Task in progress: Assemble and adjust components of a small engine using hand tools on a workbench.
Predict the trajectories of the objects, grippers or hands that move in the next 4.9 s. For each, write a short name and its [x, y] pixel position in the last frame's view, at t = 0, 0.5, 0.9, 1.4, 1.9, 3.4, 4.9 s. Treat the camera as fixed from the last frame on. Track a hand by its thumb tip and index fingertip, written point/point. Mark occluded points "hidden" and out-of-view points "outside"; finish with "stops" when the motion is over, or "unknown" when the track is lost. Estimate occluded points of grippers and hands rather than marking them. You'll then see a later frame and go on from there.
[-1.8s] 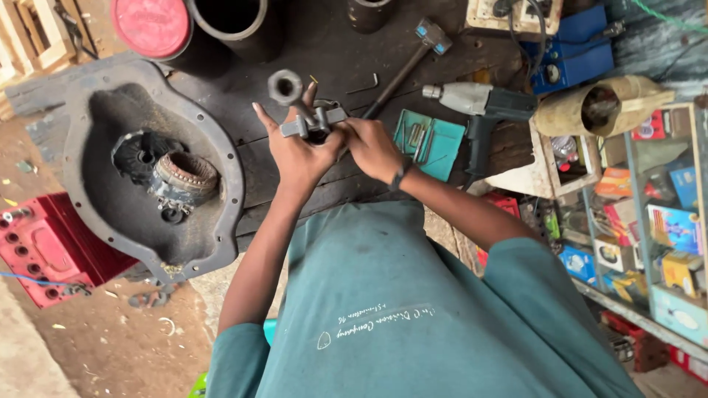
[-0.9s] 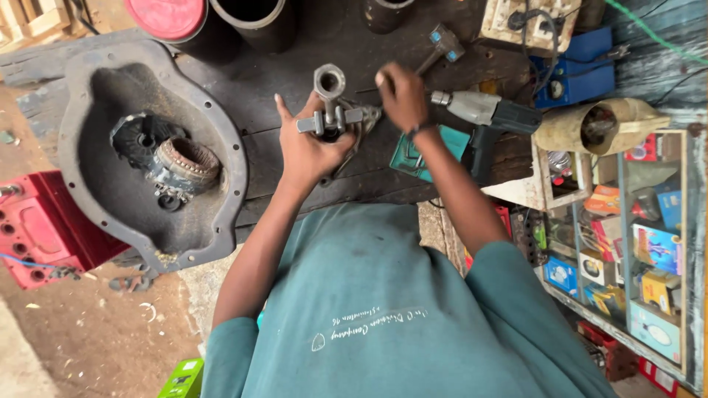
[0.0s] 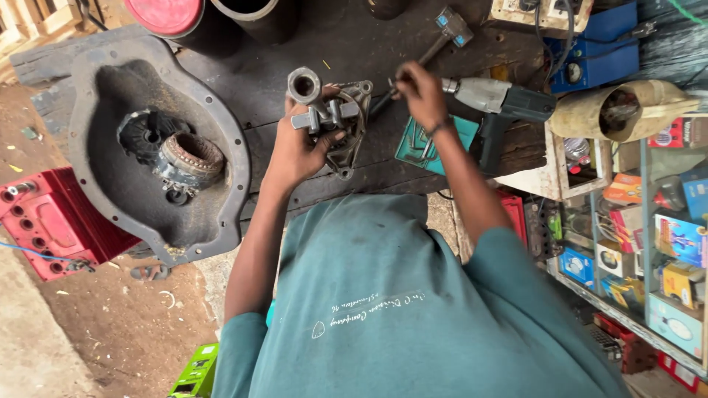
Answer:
steel bearing puller clamped on a metal housing: [324, 116] [321, 118] [322, 117] [322, 123] [321, 122] [321, 128] [321, 133]
L-shaped hex key: [393, 88] [390, 139] [409, 136] [371, 134] [380, 125] hidden [350, 117]
left hand: [345, 137]/[335, 90] [356, 138]/[341, 96] [355, 126]/[336, 99] [356, 135]/[338, 110] [353, 138]/[335, 111] [344, 144]/[335, 116] [345, 128]/[329, 121]
right hand: [399, 80]/[396, 75] [396, 157]/[407, 146] [405, 141]/[432, 100] [364, 136]/[368, 128] [374, 122]/[378, 130] [348, 113]/[349, 125] [347, 120]/[350, 119]

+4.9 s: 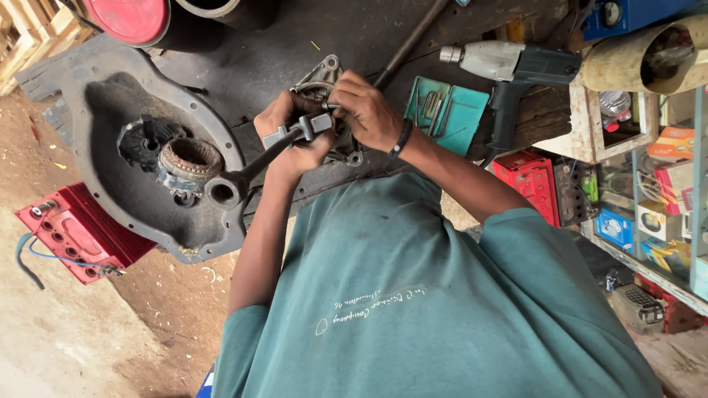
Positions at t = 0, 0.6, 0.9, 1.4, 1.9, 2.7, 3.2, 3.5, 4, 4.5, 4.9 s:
L-shaped hex key: [331, 106] [332, 69] [334, 73] [316, 80] [330, 97] [321, 93] [342, 101] [372, 98] [330, 98] [329, 99] [333, 104]
left hand: [326, 120]/[308, 115] [327, 123]/[312, 109] [328, 128]/[315, 109] [327, 125]/[312, 115] [327, 116]/[307, 106] [331, 109]/[306, 99] [331, 112]/[305, 108] [329, 112]/[306, 101] [327, 112]/[306, 103] [319, 111]/[301, 112] [320, 117]/[300, 116]
right hand: [331, 108]/[335, 106] [335, 90]/[333, 97] [336, 104]/[332, 100] [334, 99]/[312, 85] [332, 106]/[317, 86] [322, 93]/[316, 87] [340, 96]/[336, 89] [374, 75]/[355, 85] [341, 95]/[331, 113] [334, 97]/[329, 122] [331, 99]/[334, 127]

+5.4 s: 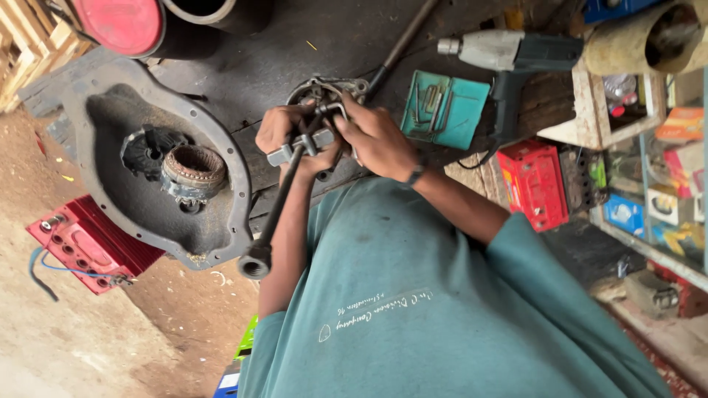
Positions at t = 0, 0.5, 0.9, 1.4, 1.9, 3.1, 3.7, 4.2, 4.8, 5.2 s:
steel bearing puller clamped on a metal housing: [302, 146] [300, 139] [303, 145] [307, 144] [308, 132] [315, 120] [313, 118] [317, 121] [312, 144] [308, 125]
L-shaped hex key: [341, 112] [353, 144] hidden hidden hidden hidden [354, 88] [349, 91] [371, 96] [385, 99]
left hand: [328, 119]/[309, 113] [329, 120]/[308, 113] [332, 120]/[313, 116] [340, 123]/[316, 117] [351, 133]/[312, 115] [344, 119]/[318, 123] [339, 115]/[314, 123] [338, 123]/[313, 107] [331, 107]/[318, 109] [341, 104]/[321, 111]
right hand: [340, 121]/[333, 98] [349, 138]/[338, 83] [333, 156]/[338, 93] [338, 174]/[331, 104] [337, 147]/[326, 74] [359, 141]/[335, 104] [340, 7]/[320, 81] [309, 27]/[320, 36] [315, 60]/[325, 66] [386, 92]/[374, 67]

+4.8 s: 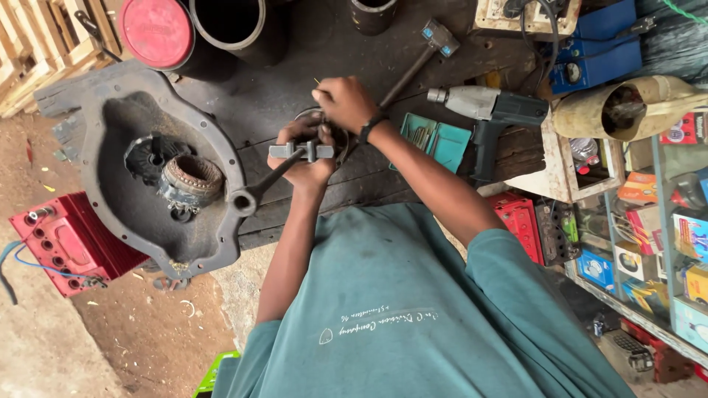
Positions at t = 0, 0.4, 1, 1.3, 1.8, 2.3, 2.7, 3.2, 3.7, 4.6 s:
steel bearing puller clamped on a metal housing: [302, 151] [300, 135] [304, 127] [305, 126] [306, 128] [307, 127] [305, 130] [302, 130] [308, 134] [323, 138]
left hand: [323, 121]/[311, 122] [333, 120]/[314, 125] [343, 133]/[317, 127] [347, 134]/[318, 126] [345, 133]/[318, 127] [341, 135]/[316, 129] [343, 138]/[315, 131] [334, 133]/[313, 124] [333, 129]/[315, 123] [332, 137]/[320, 127]
right hand: [315, 88]/[323, 94] [374, 119]/[366, 97] [384, 101]/[375, 109] [345, 105]/[339, 115] [345, 106]/[338, 114] [359, 118]/[345, 128] [357, 128]/[346, 135] [331, 147]/[342, 128] [345, 140]/[349, 130] [337, 77]/[365, 81]

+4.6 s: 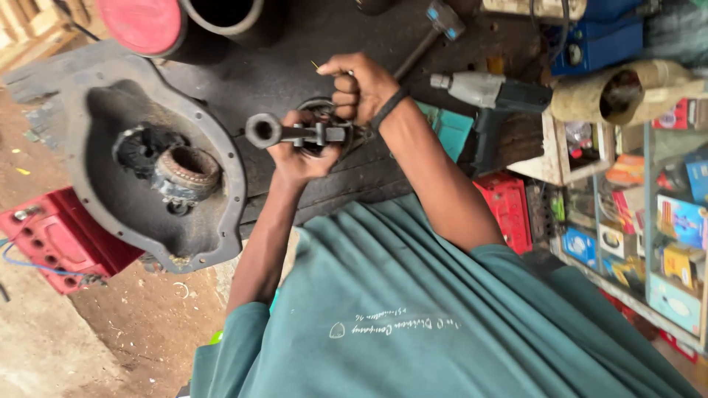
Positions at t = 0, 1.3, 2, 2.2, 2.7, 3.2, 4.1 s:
left hand: [323, 134]/[310, 123] [339, 139]/[317, 128] [341, 161]/[338, 128] [341, 154]/[330, 141] [343, 151]/[326, 142] [347, 151]/[333, 138] [348, 156]/[340, 143]
right hand: [327, 68]/[357, 73] [364, 58]/[352, 80] [373, 166]/[355, 164] [368, 165]/[353, 163] [353, 178]/[351, 170] [319, 224]/[339, 214] [338, 210]/[359, 201]

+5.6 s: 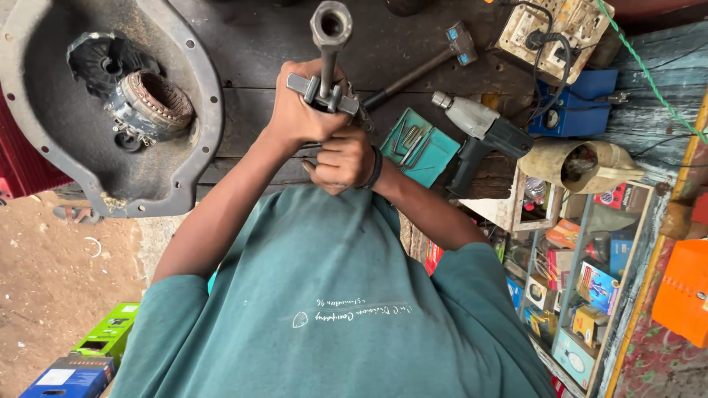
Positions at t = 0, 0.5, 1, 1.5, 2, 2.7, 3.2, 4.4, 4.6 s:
steel bearing puller clamped on a metal housing: [323, 95] [322, 101] [324, 100] [314, 91] [325, 70] [312, 90] [323, 79] [341, 74] [341, 72]
L-shaped hex key: hidden hidden [339, 140] [333, 137] [338, 122] hidden hidden [356, 124] [356, 122]
left hand: [347, 106]/[334, 94] [349, 109]/[333, 93] [346, 110]/[321, 99] [342, 104]/[301, 27] [334, 44]/[320, 66] [337, 61]/[323, 83] [337, 50]/[321, 67] [374, 30]/[351, 51] [376, 39]/[350, 60]
right hand: [308, 162]/[335, 170] [332, 149]/[358, 160] [350, 138]/[362, 146] [366, 144]/[354, 141] [369, 104]/[356, 108] [367, 38]/[360, 57] [403, 46]/[394, 59] [387, 102]/[371, 102] [389, 106]/[372, 104]

